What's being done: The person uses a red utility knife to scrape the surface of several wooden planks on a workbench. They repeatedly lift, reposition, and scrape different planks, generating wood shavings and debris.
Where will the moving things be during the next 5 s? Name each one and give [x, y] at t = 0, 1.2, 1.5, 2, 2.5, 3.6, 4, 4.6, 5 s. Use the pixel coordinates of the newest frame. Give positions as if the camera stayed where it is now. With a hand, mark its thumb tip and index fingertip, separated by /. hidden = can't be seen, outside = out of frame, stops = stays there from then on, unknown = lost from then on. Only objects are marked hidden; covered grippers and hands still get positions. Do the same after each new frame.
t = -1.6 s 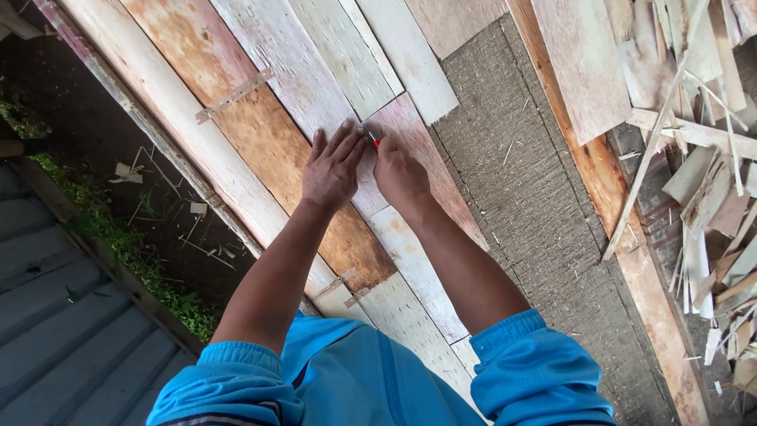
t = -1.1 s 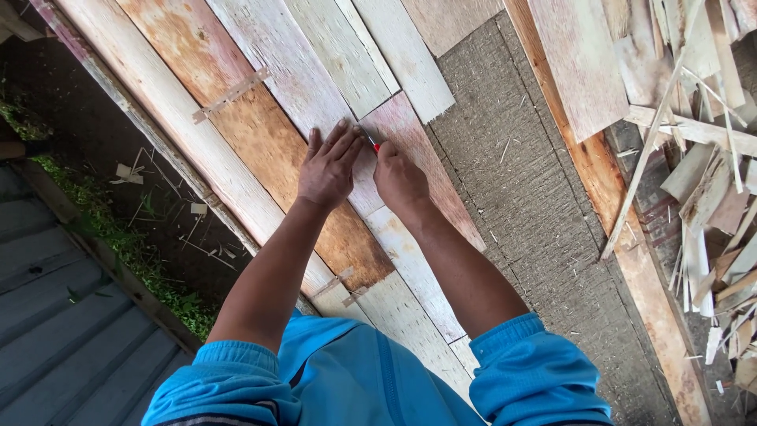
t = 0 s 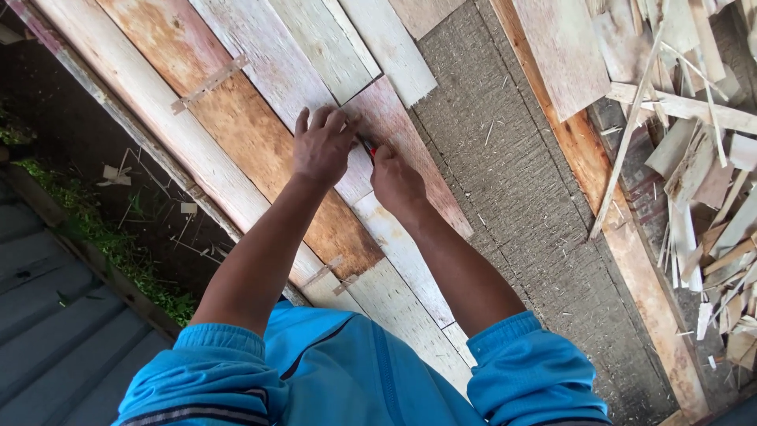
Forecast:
red utility knife: [371, 153] [400, 187] [404, 190] [405, 191] [407, 192] [494, 193] [476, 190] [473, 205] [470, 203]
short pinkish-red wooden plank: [408, 160] [408, 160] [408, 160] [408, 160] [408, 160] [474, 155] stops
left hand: [350, 146]/[359, 120] [353, 139]/[359, 123] [353, 139]/[358, 121] [353, 140]/[360, 121] [354, 141]/[359, 122] [443, 173]/[465, 150] [445, 170]/[463, 151] [453, 175]/[465, 149] [454, 174]/[470, 145]
right hand: [379, 166]/[386, 160] [403, 202]/[413, 196] [409, 205]/[419, 197] [410, 208]/[421, 200] [415, 208]/[422, 198] [478, 192]/[479, 188] [481, 201]/[485, 195] [463, 216]/[471, 214] [460, 214]/[468, 211]

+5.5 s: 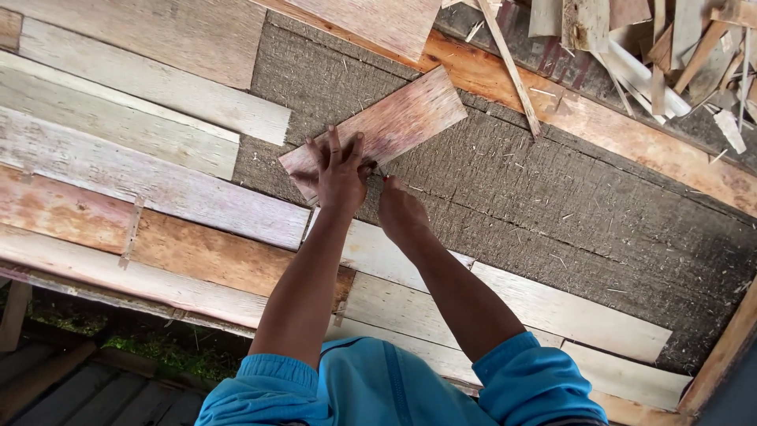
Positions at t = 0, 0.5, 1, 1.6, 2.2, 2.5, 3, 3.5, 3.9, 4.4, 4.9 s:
red utility knife: [388, 181] [389, 182] [394, 192] [386, 181] [386, 181] [385, 181] [383, 185] [382, 195] [381, 199] [392, 205] [369, 200]
short pinkish-red wooden plank: [374, 135] [373, 136] [372, 137] [372, 134] [372, 135] [373, 137] [374, 140] [377, 148] stops
left hand: [366, 171]/[362, 136] [365, 168]/[360, 136] [364, 169]/[360, 137] [364, 169]/[359, 136] [365, 169]/[360, 137] [363, 171]/[360, 138] [361, 171]/[360, 139] [361, 178]/[365, 145] [359, 179]/[365, 146] [359, 192]/[364, 143] [305, 177]/[300, 150]
right hand: [386, 202]/[391, 196] [389, 209]/[392, 195] [395, 214]/[400, 206] [382, 199]/[390, 193] [389, 202]/[389, 197] [388, 203]/[389, 198] [384, 209]/[386, 203] [382, 218]/[389, 206] [380, 221]/[392, 205] [378, 218]/[392, 214] [369, 213]/[374, 199]

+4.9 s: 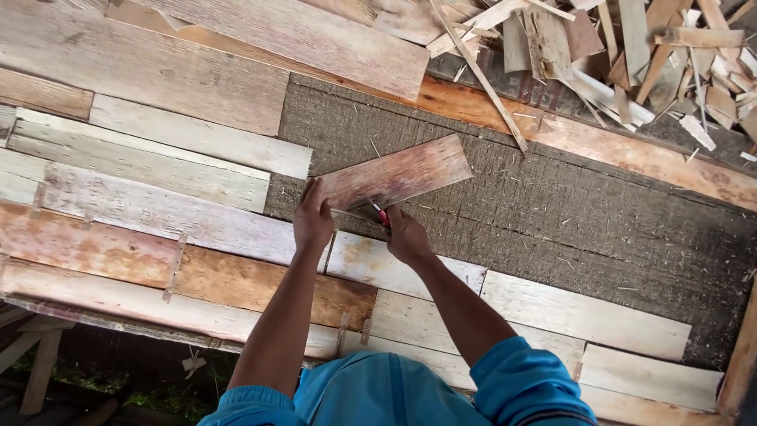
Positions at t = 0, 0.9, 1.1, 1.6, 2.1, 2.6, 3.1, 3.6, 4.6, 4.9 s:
red utility knife: [383, 218] [464, 209] [455, 223] [375, 254] [363, 256] stops
short pinkish-red wooden plank: [390, 175] [372, 195] [363, 198] stops
left hand: [326, 202]/[320, 179] [284, 182]/[274, 175] [272, 179]/[268, 172] [296, 250]/[300, 226] [299, 244]/[297, 223] [302, 240]/[300, 219] [298, 239]/[299, 219] [306, 247]/[305, 222] [307, 243]/[305, 219] [307, 241]/[305, 219]
right hand: [384, 230]/[388, 216] [447, 212]/[462, 211] [438, 227]/[454, 226] [356, 258]/[372, 253] [351, 258]/[365, 255] stops

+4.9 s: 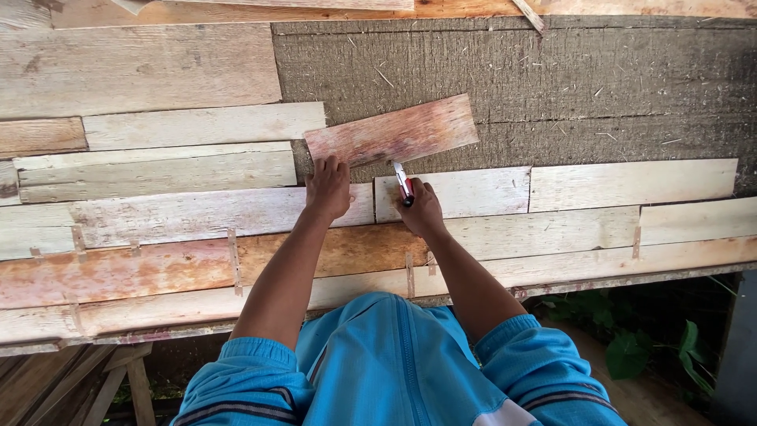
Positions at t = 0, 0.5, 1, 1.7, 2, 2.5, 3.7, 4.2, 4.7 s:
red utility knife: [407, 193] [406, 194] [392, 200] [390, 201] [417, 190] [471, 153] [472, 172] stops
short pinkish-red wooden plank: [392, 134] [392, 134] [392, 134] [392, 134] [392, 134] [386, 141] [378, 159] stops
left hand: [353, 197]/[344, 176] [352, 196]/[344, 175] [350, 195]/[343, 174] [348, 187]/[344, 178] [309, 183]/[302, 170] [301, 150]/[300, 139] [274, 147]/[288, 150] [278, 147]/[292, 151] [312, 166]/[300, 154]
right hand: [397, 203]/[408, 187] [396, 205]/[407, 189] [373, 240]/[391, 180] [372, 242]/[387, 179] [398, 202]/[418, 171] [454, 151]/[472, 144] [456, 170]/[464, 164] stops

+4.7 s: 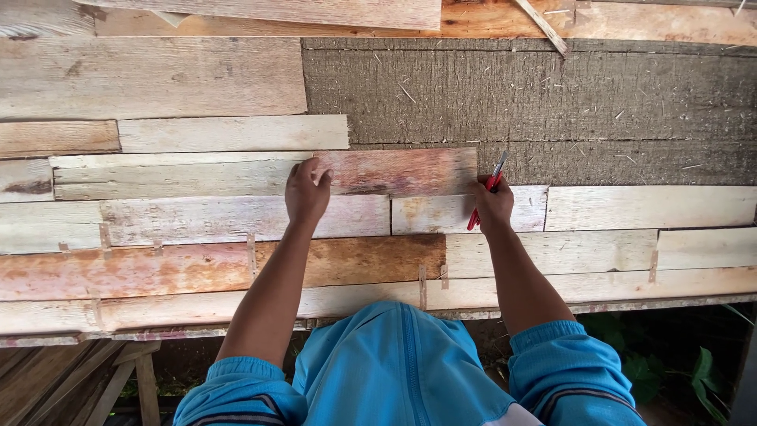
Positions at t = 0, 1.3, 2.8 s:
left hand: [330, 175]/[318, 163] [414, 198]/[399, 162] [446, 191]/[402, 156]
right hand: [471, 186]/[477, 180] [468, 191]/[486, 190] [498, 190]/[493, 183]

